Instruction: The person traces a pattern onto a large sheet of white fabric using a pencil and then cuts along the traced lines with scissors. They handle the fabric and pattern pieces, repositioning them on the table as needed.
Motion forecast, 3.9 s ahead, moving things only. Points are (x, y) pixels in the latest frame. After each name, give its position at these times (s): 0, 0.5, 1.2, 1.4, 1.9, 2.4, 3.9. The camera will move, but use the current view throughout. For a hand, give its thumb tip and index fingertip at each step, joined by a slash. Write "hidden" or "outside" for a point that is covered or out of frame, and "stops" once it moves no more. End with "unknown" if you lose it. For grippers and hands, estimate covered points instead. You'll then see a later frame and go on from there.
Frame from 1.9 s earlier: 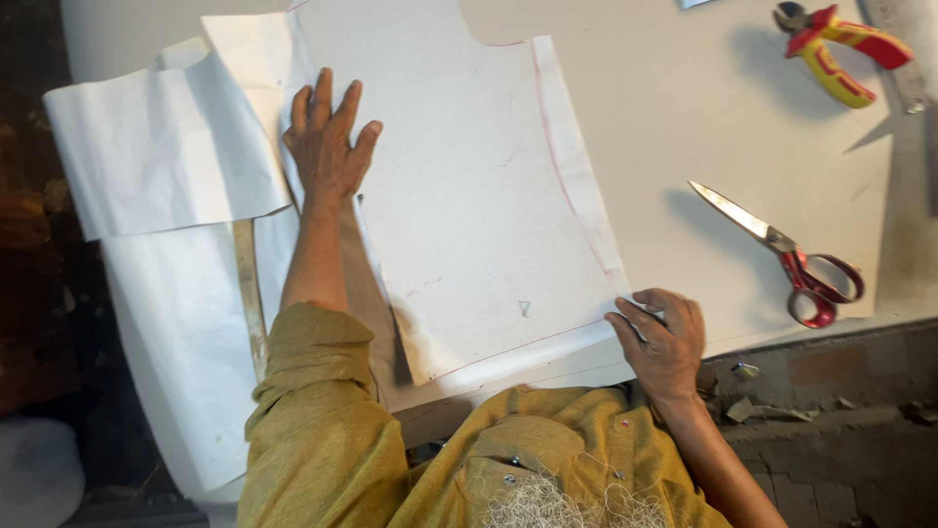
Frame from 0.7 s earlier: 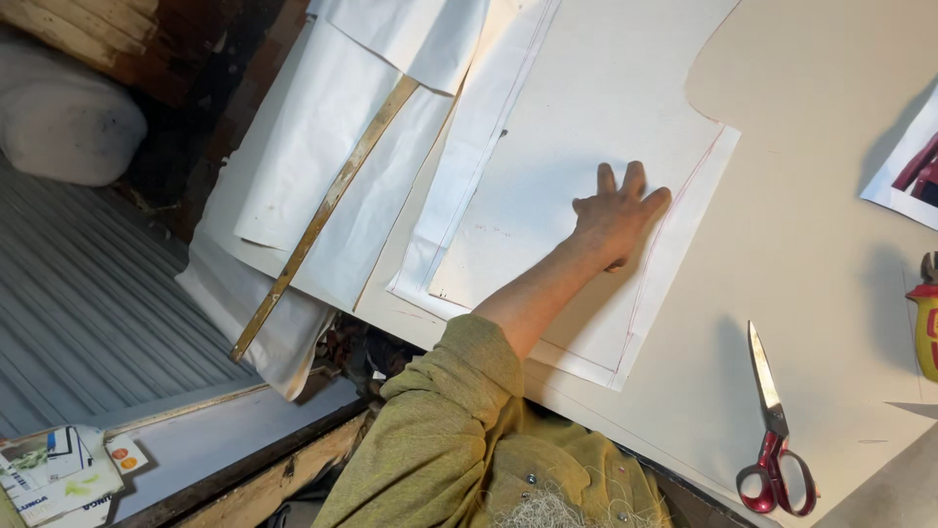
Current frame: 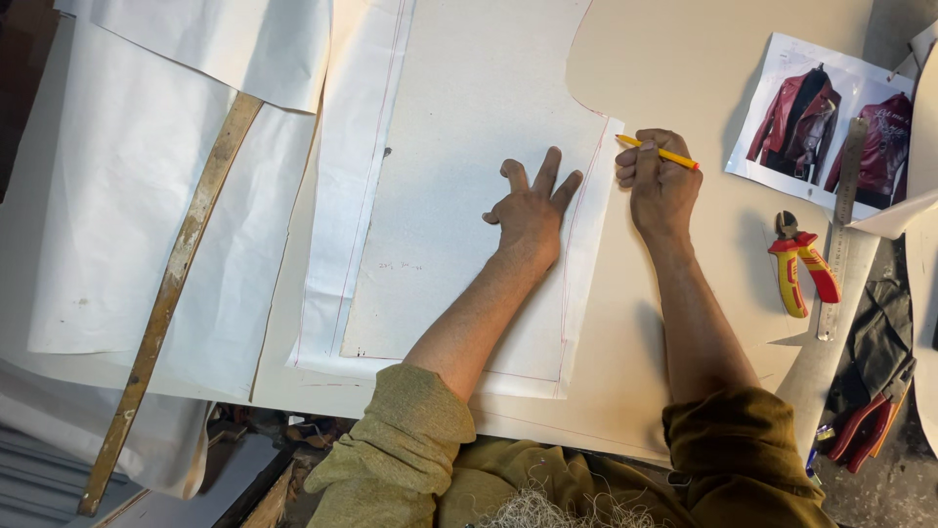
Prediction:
yellow pencil: (657, 151) (624, 177) (640, 235) (635, 156) (586, 355) (592, 352) (861, 337)
left hand: (525, 244)/(575, 172) (534, 235)/(575, 170) (516, 240)/(580, 170) (527, 254)/(576, 178) (520, 252)/(575, 180) (489, 295)/(470, 232) (508, 333)/(489, 284)
right hand: (651, 138)/(636, 137) (608, 166)/(602, 172) (631, 230)/(627, 218) (624, 147)/(620, 138) (571, 348)/(571, 345) (571, 355)/(579, 338) (686, 441)/(715, 419)

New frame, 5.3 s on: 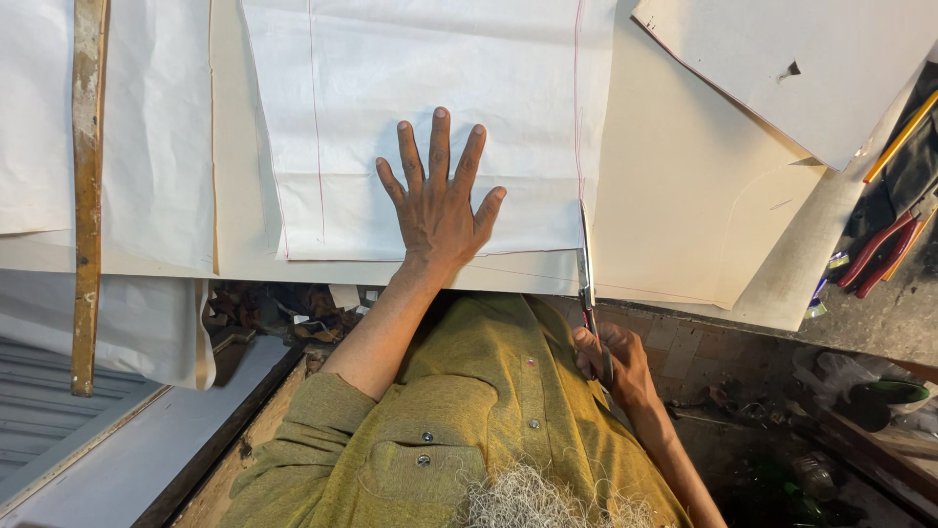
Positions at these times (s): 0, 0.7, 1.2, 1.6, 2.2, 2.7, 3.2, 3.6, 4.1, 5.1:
white fabric panel with red lines: (432, 117) (431, 111) (429, 102) (429, 95) (428, 96) (432, 91) (430, 94) (427, 84) (428, 106) (425, 120)
red-handled scissors: (588, 296) (591, 263) (589, 240) (586, 208) (581, 172) (583, 166) (589, 165) (586, 171) (585, 132) (599, 46)
left hand: (503, 190)/(479, 129) (504, 191)/(480, 130) (506, 188)/(481, 130) (506, 188)/(482, 128) (517, 223)/(487, 145) (517, 252)/(519, 219) (510, 259)/(505, 242) (488, 243)/(481, 239) (491, 269)/(488, 263) (500, 290)/(493, 277)
right hand: (578, 333)/(586, 360) (588, 292)/(588, 320) (586, 260)/(582, 293) (575, 225)/(573, 262) (573, 199)/(566, 244) (596, 187)/(584, 223) (612, 190)/(597, 214) (589, 205)/(584, 224) (574, 191)/(567, 219) (578, 168)/(568, 174)

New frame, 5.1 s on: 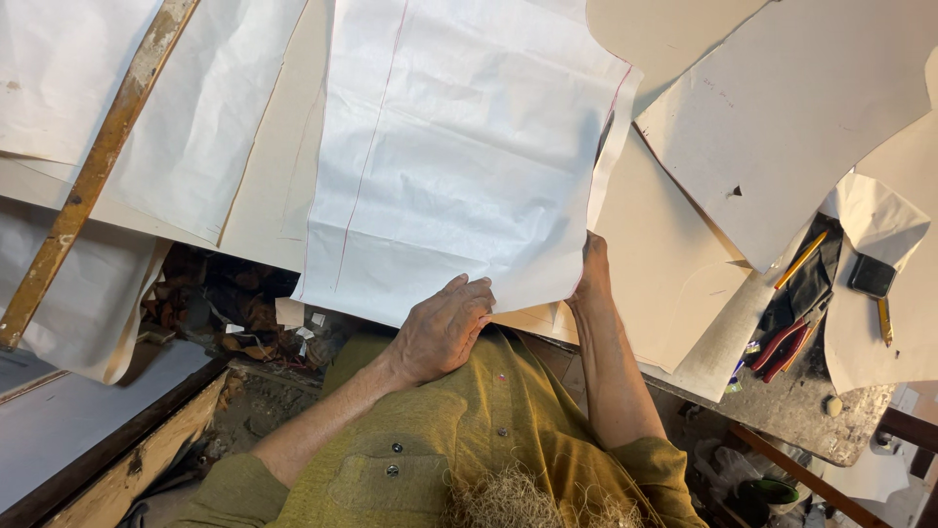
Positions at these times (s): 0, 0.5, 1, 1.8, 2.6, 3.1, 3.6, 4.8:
stiff card pattern template: (784, 117) (784, 117) (784, 117) (784, 117) (927, 157) outside (832, 212) (832, 212)
white fabric panel with red lines: (457, 161) (452, 161) (454, 158) (457, 138) (439, 130) (438, 138) (564, 131) (522, 181)
red-handled scissors: (602, 144) (605, 139) (611, 133) (766, 305) (780, 340) stops
narrow white fabric strip: (611, 154) (611, 154) (611, 154) (611, 154) (467, 367) hidden hidden hidden
left hand: (489, 322)/(487, 308) (491, 330)/(488, 319) (494, 336)/(492, 316) (516, 295)/(512, 273) (451, 394)/(448, 390) (416, 314)/(441, 271) (513, 270)/(511, 261) (386, 108)/(399, 36)
right hand: (565, 235)/(555, 238) (571, 219)/(559, 230) (584, 193)/(567, 206) (732, 304)/(719, 324) (804, 230)/(807, 198) (772, 282)/(797, 241) (672, 273)/(712, 206) (605, 253)/(628, 221)

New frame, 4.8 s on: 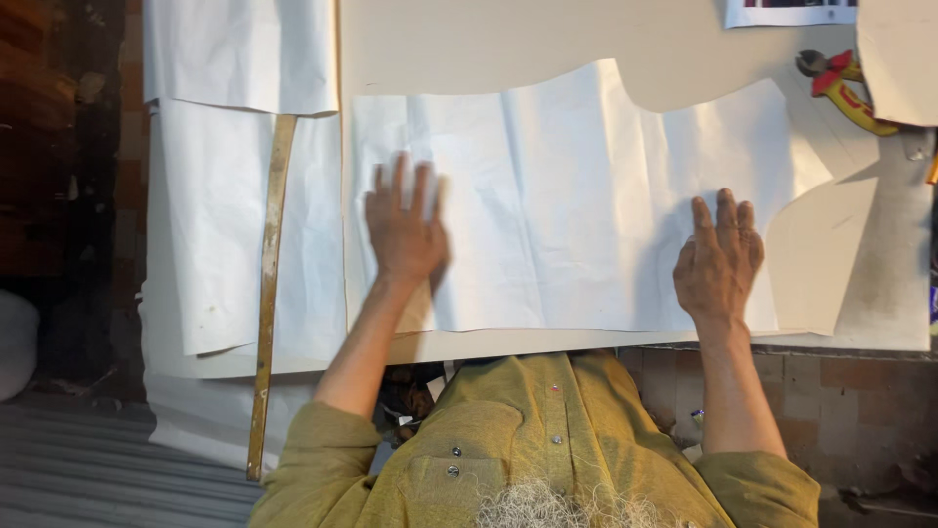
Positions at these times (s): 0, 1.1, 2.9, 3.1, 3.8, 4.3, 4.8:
left hand: (427, 217)/(411, 165) (506, 235)/(483, 181) (490, 252)/(477, 205) (491, 251)/(477, 205) (482, 262)/(471, 216) (481, 262)/(469, 218) (480, 250)/(462, 205)
right hand: (688, 243)/(697, 200) (651, 264)/(696, 227) (679, 252)/(732, 230) (675, 252)/(731, 223) (669, 253)/(725, 214) (666, 255)/(718, 216) (664, 256)/(717, 217)

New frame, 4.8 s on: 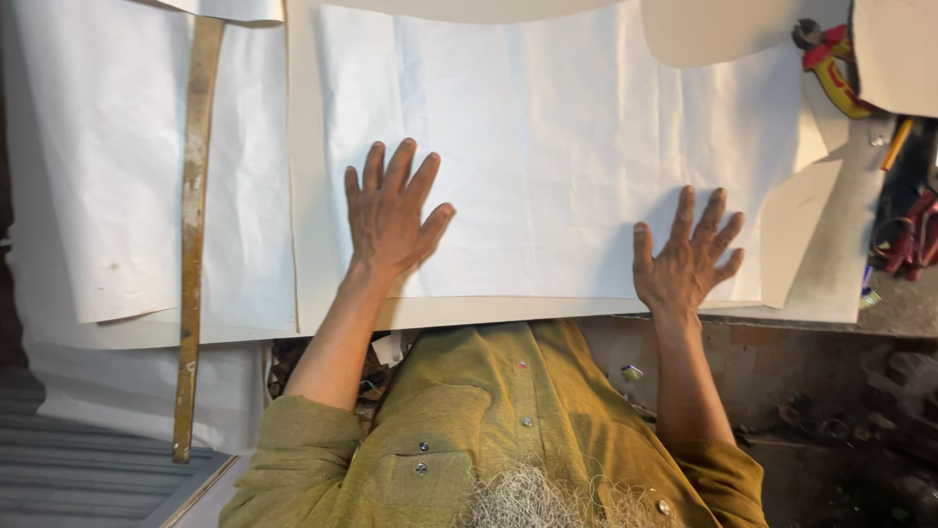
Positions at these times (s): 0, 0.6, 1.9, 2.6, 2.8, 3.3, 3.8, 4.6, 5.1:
white fabric panel with red lines: (550, 169) (573, 168) (536, 178) stops
yellow pencil: (896, 144) hidden (917, 164) (883, 110) (680, 120) (660, 114) (731, 97) stops
left hand: (450, 207)/(432, 155) (422, 94)/(380, 43) (448, 100)/(394, 42) (442, 103)/(389, 44) (444, 100)/(390, 43) (446, 102)/(391, 45) (444, 106)/(391, 46) (443, 103)/(381, 47) (446, 102)/(380, 48)
right hand: (638, 227)/(692, 190) (632, 223)/(689, 186) (884, 224)/(889, 227) (845, 159)/(873, 93) (675, 172)/(659, 126) (635, 144)/(640, 112) (693, 134)/(713, 93) (696, 130)/(721, 90) (693, 133)/(716, 96)

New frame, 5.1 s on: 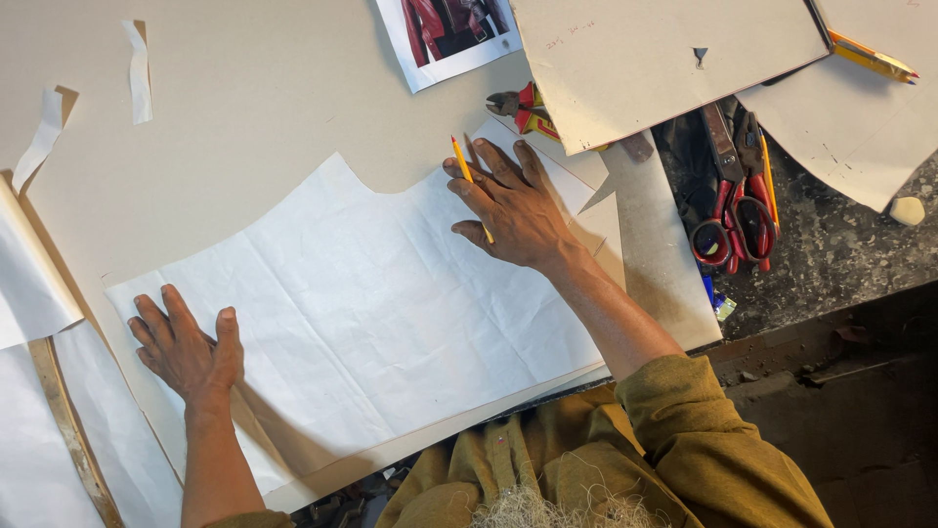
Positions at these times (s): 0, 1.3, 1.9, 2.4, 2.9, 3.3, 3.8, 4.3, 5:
yellow pencil: (471, 188) (531, 137) (503, 171) (508, 154) (541, 133) (540, 134) (523, 141) (378, 115) (381, 121)
red and yellow cutting pliers: (528, 111) (534, 102) (576, 72) stops
left hand: (236, 306)/(166, 288) (422, 245)/(365, 195) (421, 246)/(360, 190) (426, 244)/(363, 191) (429, 240)/(371, 190) (430, 240)/(373, 189) (430, 241)/(371, 188) (423, 242)/(347, 184) (428, 243)/(353, 184)
right hand: (453, 231)/(457, 187) (526, 139)/(518, 140) (484, 176)/(479, 142) (483, 147)/(481, 143) (517, 122)/(517, 125) (515, 123)/(516, 125) (497, 131)/(499, 132) (353, 122)/(365, 132) (353, 130)/(366, 139)

